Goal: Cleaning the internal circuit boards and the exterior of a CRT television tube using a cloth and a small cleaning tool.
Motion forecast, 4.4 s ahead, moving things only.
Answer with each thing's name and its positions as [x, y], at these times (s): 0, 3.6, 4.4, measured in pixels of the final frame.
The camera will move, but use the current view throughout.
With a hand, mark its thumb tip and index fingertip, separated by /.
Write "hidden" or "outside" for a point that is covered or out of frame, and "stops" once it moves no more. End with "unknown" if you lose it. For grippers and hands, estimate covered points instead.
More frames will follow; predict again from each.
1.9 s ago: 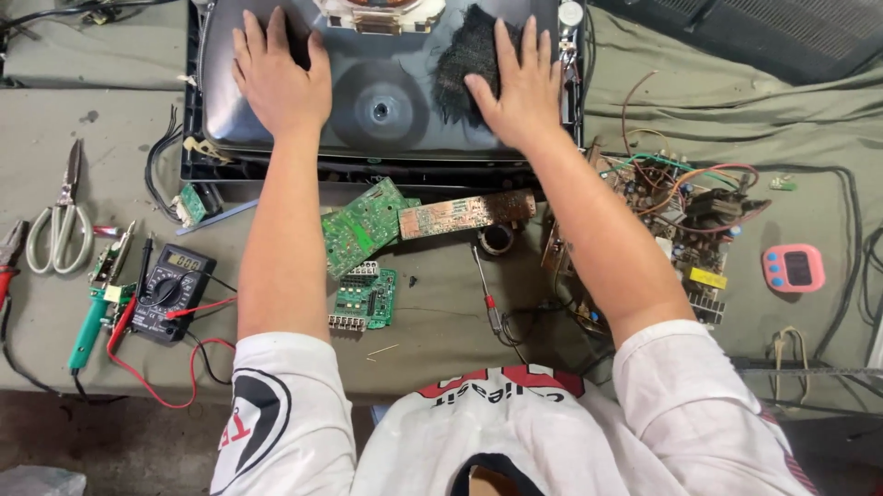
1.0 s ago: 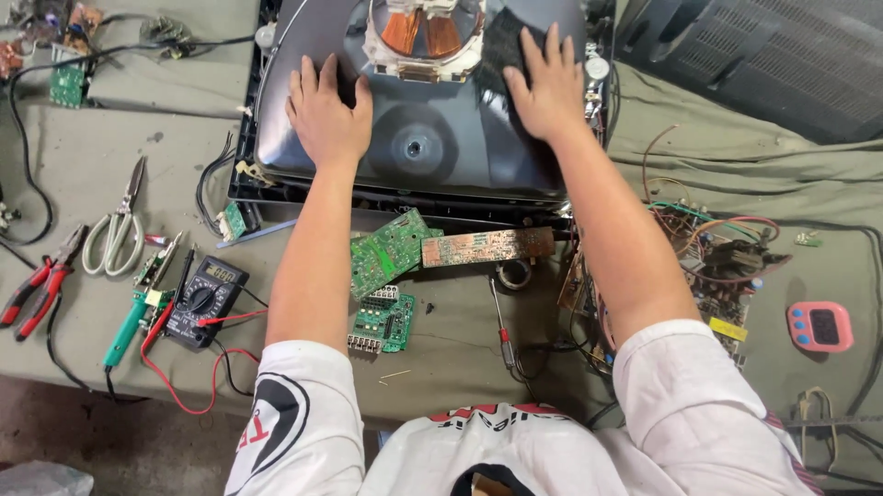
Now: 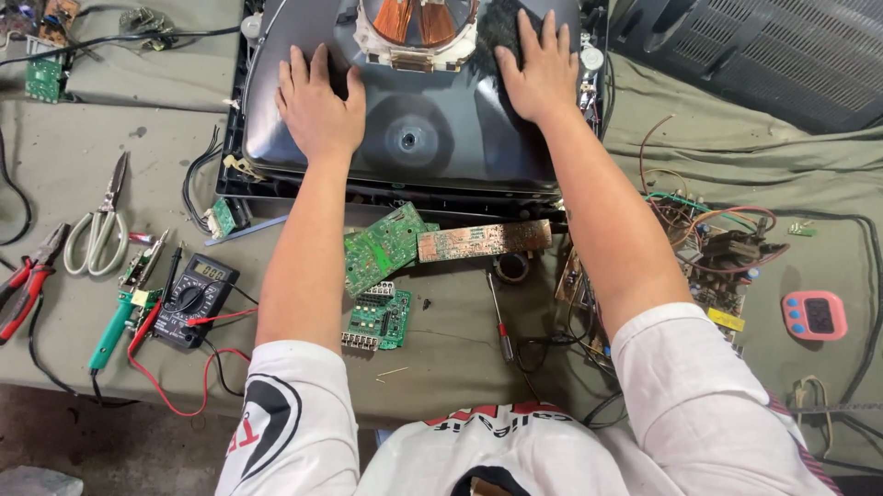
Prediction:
black cleaning cloth: [508, 44] [289, 51] [296, 80]
left hand: [353, 72]/[324, 50] [315, 34]/[271, 29] [324, 92]/[280, 65]
right hand: [502, 49]/[522, 13] [516, 104]/[540, 65] [510, 103]/[534, 68]

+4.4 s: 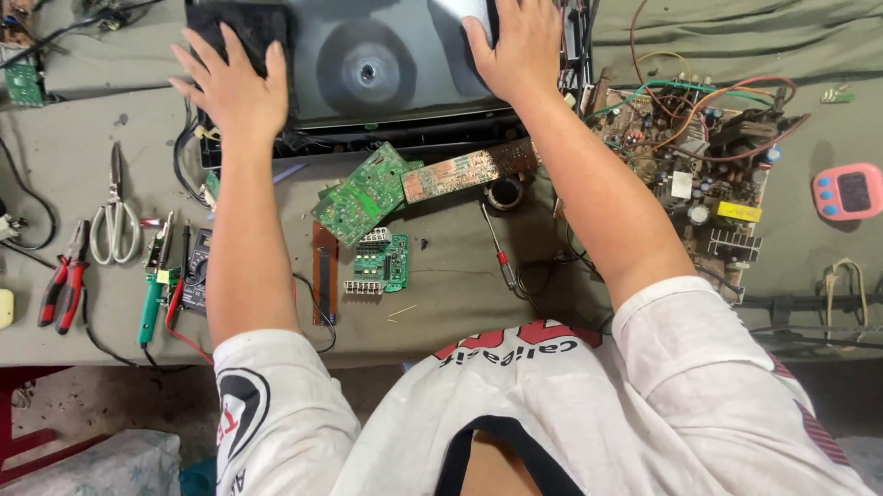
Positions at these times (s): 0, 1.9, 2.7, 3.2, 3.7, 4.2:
black cleaning cloth: [240, 39] [252, 12] [259, 41] [270, 34] [252, 12] [254, 62]
left hand: [270, 46]/[221, 25] [285, 21]/outside [296, 50]/[251, 14] [311, 40]/outside outside [292, 73]/[248, 44]

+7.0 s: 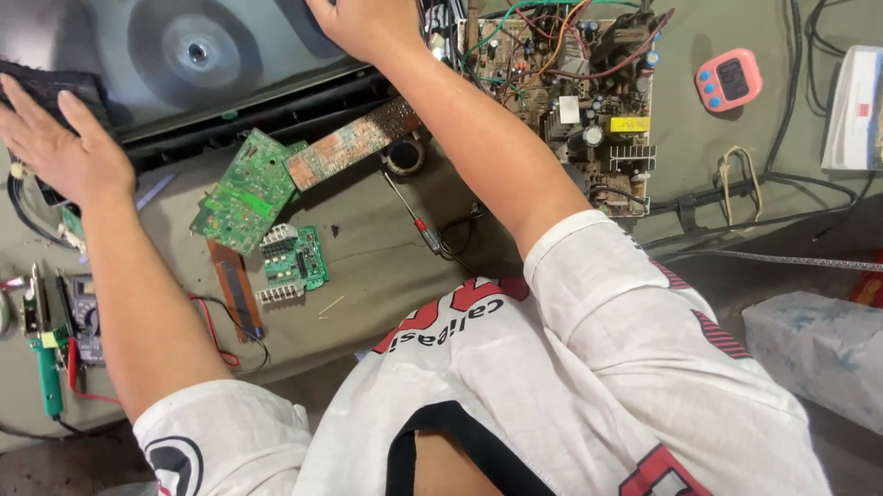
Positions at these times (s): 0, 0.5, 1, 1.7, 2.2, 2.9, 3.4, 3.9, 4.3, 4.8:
black cleaning cloth: [52, 105] [53, 56] [28, 21] [46, 101] outside [11, 46] [49, 33] [25, 55] [15, 60] outside
left hand: [61, 95]/[3, 78] [80, 40]/[15, 11] outside [113, 103]/[35, 77] [20, 5]/outside [66, 61]/outside [30, 1]/outside outside [124, 74]/[56, 33] outside

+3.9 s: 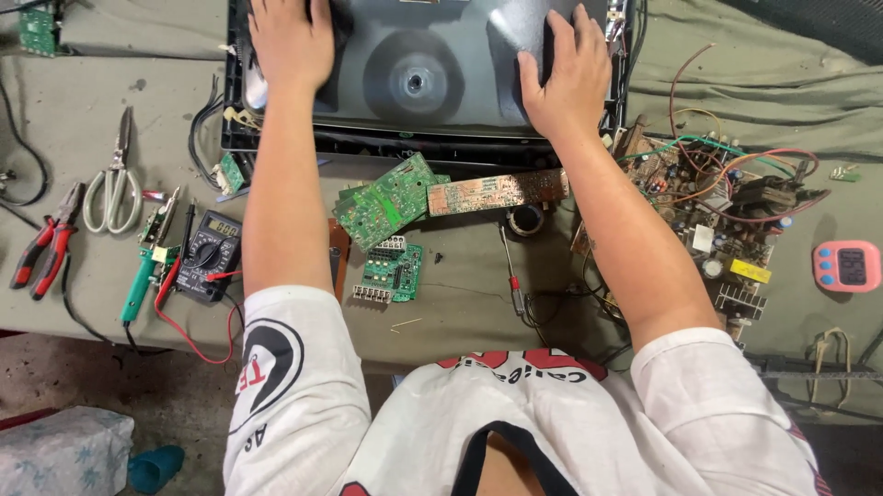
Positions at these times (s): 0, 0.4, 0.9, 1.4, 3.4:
black cleaning cloth: [298, 30] [300, 33] outside [294, 5] hidden
left hand: outside [362, 69]/[336, 25] outside [321, 29]/outside unknown
right hand: [527, 55]/[551, 17] [529, 57]/[553, 20] [529, 53]/[554, 14] [524, 55]/[550, 17] [509, 291]/[501, 274]

